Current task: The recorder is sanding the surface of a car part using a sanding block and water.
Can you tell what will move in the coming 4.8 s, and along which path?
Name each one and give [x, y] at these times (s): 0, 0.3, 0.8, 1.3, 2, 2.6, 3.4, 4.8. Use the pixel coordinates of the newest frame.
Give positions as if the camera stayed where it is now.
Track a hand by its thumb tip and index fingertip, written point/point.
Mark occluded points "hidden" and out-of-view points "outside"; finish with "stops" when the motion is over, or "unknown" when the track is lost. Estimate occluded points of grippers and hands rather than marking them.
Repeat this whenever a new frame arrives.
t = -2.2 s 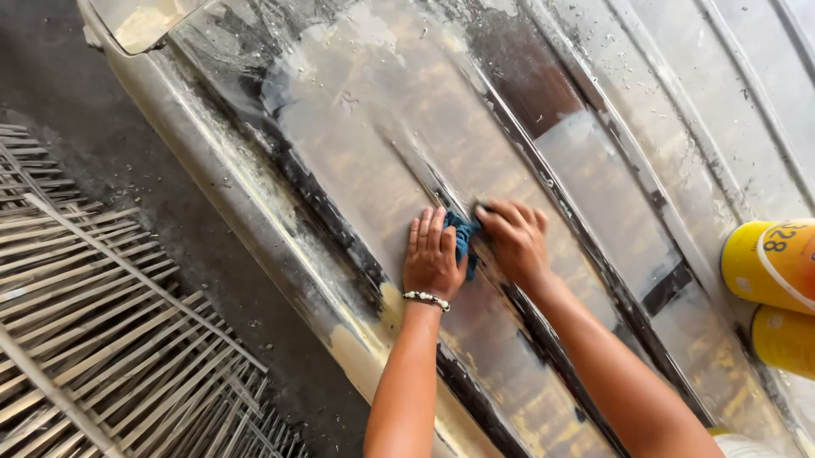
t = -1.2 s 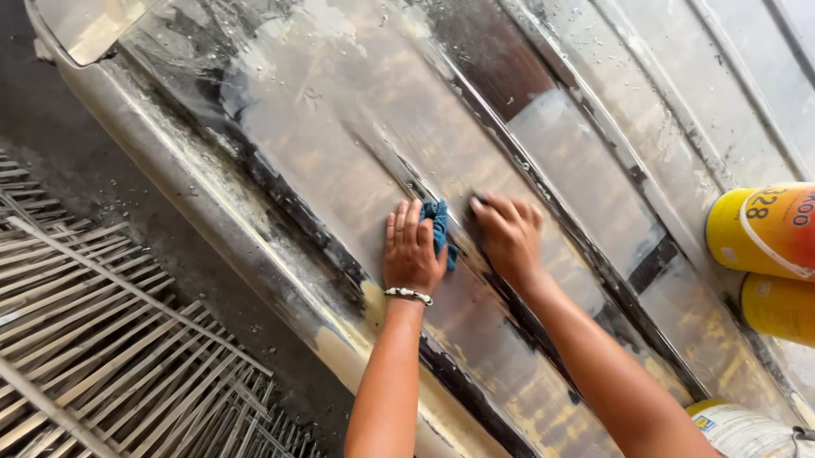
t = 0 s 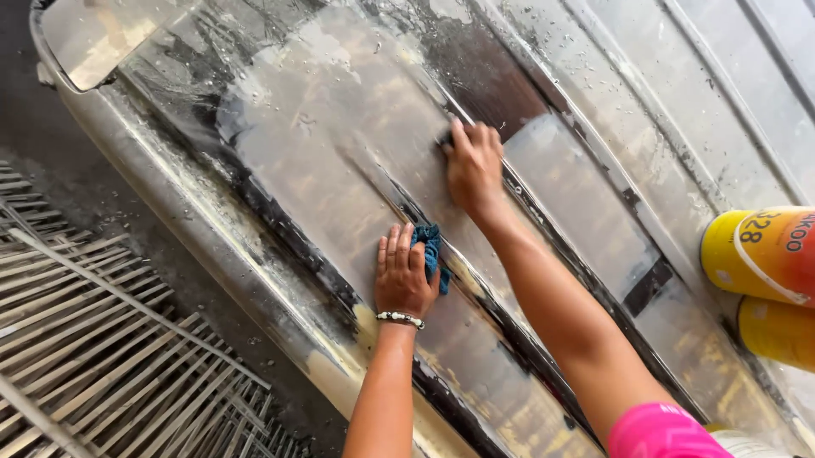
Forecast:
small black sanding block: [450, 136] [488, 197] [472, 173] [471, 139] [511, 200] [497, 174] [574, 282] [583, 270]
left hand: [435, 262]/[419, 240] [438, 264]/[423, 243] [438, 265]/[422, 242] [440, 267]/[424, 243] [437, 262]/[422, 239] [437, 263]/[433, 229] stops
right hand: [448, 148]/[454, 120] [489, 208]/[495, 181] [476, 188]/[475, 157] [483, 158]/[467, 134] [525, 213]/[510, 193] [500, 185]/[494, 161] [572, 297]/[575, 275] [570, 278]/[575, 278]

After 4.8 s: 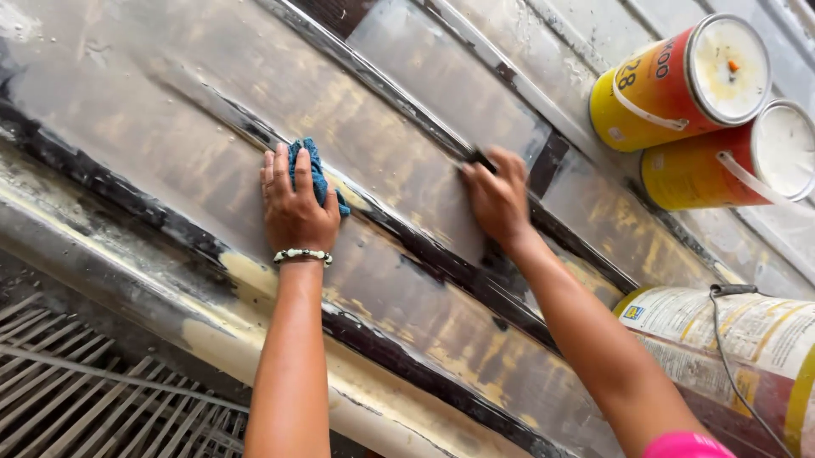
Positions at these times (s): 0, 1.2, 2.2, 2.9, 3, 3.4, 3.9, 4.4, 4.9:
blue cloth rag: [309, 173] [336, 181] [340, 186] [333, 187] [336, 189] [336, 183] [331, 185] [329, 189] [336, 190]
small black sanding block: [478, 162] [476, 155] [457, 235] [438, 222] [449, 179] [443, 158] [456, 216] [434, 199] [413, 206]
left hand: [331, 181]/[304, 146] [356, 198]/[336, 160] stops
right hand: [467, 173]/[472, 172] [472, 168]/[478, 170] [460, 234]/[463, 225] [444, 222]/[443, 217] [449, 184]/[450, 178] [442, 183]/[443, 169] [463, 232]/[455, 216] [440, 216]/[436, 201] [424, 224]/[414, 212]

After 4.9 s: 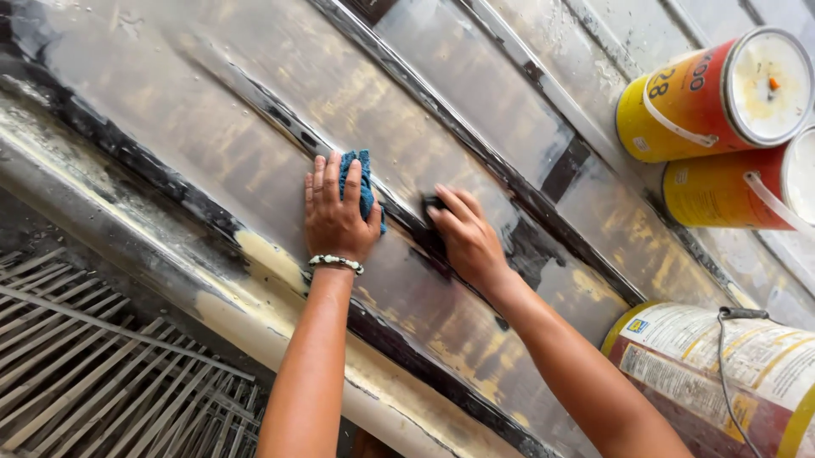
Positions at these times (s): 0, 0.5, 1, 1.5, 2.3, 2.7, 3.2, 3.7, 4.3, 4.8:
small black sanding block: [433, 207] [417, 193] [405, 181] [420, 193] [406, 151] [410, 128] [440, 141] [430, 135] [445, 164] [440, 142]
right hand: [443, 226]/[434, 213] [424, 217]/[420, 192] [406, 197]/[399, 180] [412, 209]/[409, 198] [411, 166]/[403, 156] [415, 148]/[408, 133] [442, 162]/[436, 148] [433, 152]/[432, 127] [447, 180]/[449, 157] [445, 158]/[444, 136]

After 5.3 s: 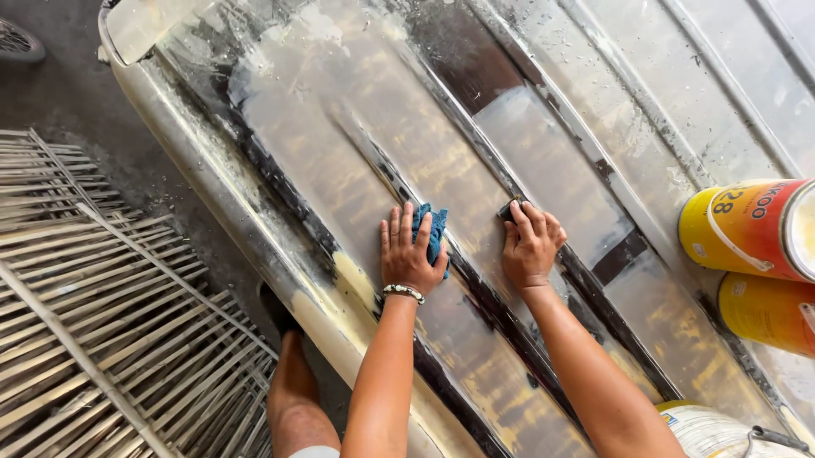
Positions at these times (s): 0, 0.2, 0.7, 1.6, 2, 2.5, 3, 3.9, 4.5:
blue cloth rag: [432, 235] [431, 234] [437, 237] [450, 236] [414, 178] [415, 171] [411, 162] [410, 153] [587, 178]
small black sanding block: [508, 212] [511, 211] [516, 214] [425, 85] [465, 143] [439, 102] [413, 61] [460, 143] [538, 182]
left hand: [442, 242]/[429, 212] [445, 244]/[432, 213] [448, 245]/[434, 214] [464, 250]/[451, 213] [421, 194]/[416, 161] [417, 183]/[408, 153] [412, 176]/[416, 142] [407, 161]/[414, 132] [609, 173]/[591, 178]
right hand: [507, 223]/[513, 204] [510, 225]/[516, 205] [513, 226]/[520, 205] [424, 95]/[422, 78] [466, 154]/[466, 135] [441, 105]/[435, 87] [415, 74]/[410, 57] [453, 147]/[457, 128] [566, 197]/[553, 198]

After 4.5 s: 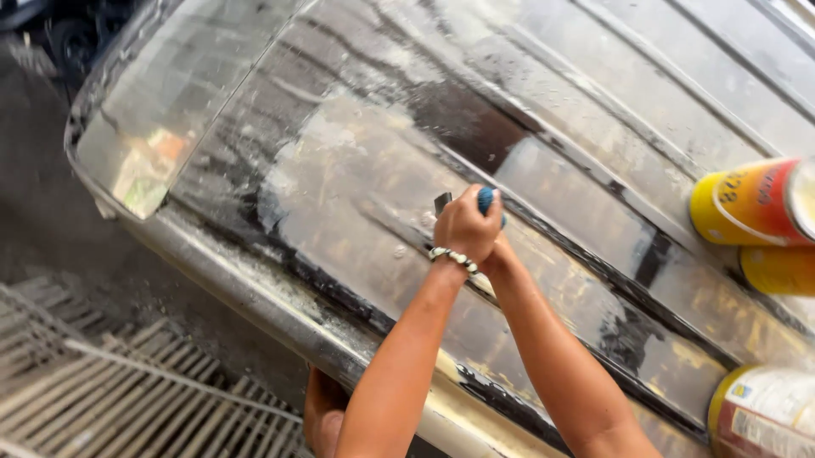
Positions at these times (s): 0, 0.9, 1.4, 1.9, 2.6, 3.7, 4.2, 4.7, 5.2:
blue cloth rag: [486, 202] [686, 241] [706, 228] [734, 210] [569, 153] [409, 161] [475, 185] [326, 171] [472, 239]
small black sanding block: [443, 204] hidden hidden hidden [597, 161] [503, 167] [491, 174] [486, 179] [482, 178]
left hand: [501, 194]/[489, 200] [672, 249]/[683, 225] [590, 239]/[583, 233] [763, 229]/[736, 210] [574, 172]/[584, 147] [394, 163]/[383, 147] [493, 208]/[471, 184] [323, 181]/[303, 165] [495, 261]/[463, 242]
right hand: [470, 207]/[460, 210] [676, 225]/[680, 213] [683, 228]/[682, 225] [702, 198]/[690, 179] [588, 164]/[605, 145] [499, 174]/[496, 154] [490, 183]/[484, 164] [488, 186]/[478, 169] [482, 184]/[472, 168]

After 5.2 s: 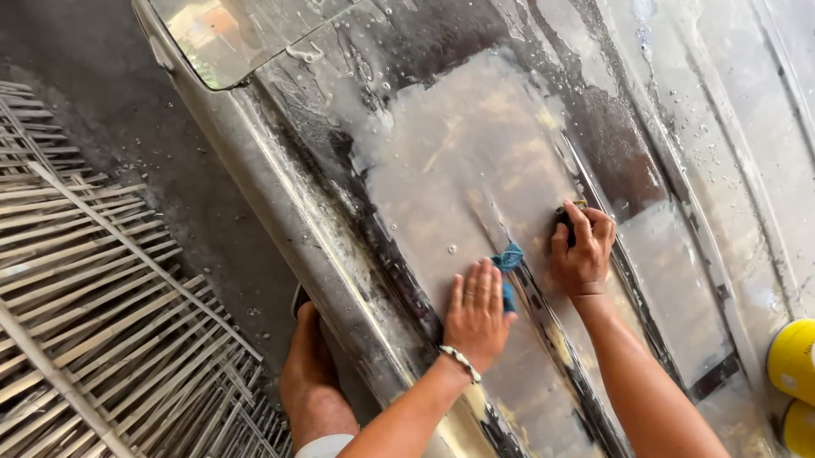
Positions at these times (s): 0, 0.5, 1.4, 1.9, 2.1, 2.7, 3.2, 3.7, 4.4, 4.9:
blue cloth rag: [507, 271] [442, 143] [413, 154] [401, 86] [466, 132] [473, 32] [632, 239] [534, 91] [376, 90] [552, 228]
small black sanding block: [568, 221] [569, 225] [572, 226] [575, 229] [579, 232] [588, 227] [560, 232] [544, 95] [508, 222] [446, 301]
left hand: [511, 309]/[496, 266] [437, 149]/[427, 117] [406, 153]/[398, 120] [415, 120]/[408, 85] [490, 172]/[500, 136] [483, 49]/[485, 31] [661, 221]/[642, 220] [552, 57]/[537, 70] [385, 102]/[365, 69] [381, 210]/[365, 183]
right hand: [562, 227]/[567, 204] [565, 229]/[571, 205] [566, 230]/[574, 207] [571, 236]/[576, 211] [573, 238]/[581, 215] [579, 235]/[591, 210] [557, 235]/[556, 224] [541, 107]/[543, 84] [504, 233]/[510, 209] [455, 308]/[452, 287]

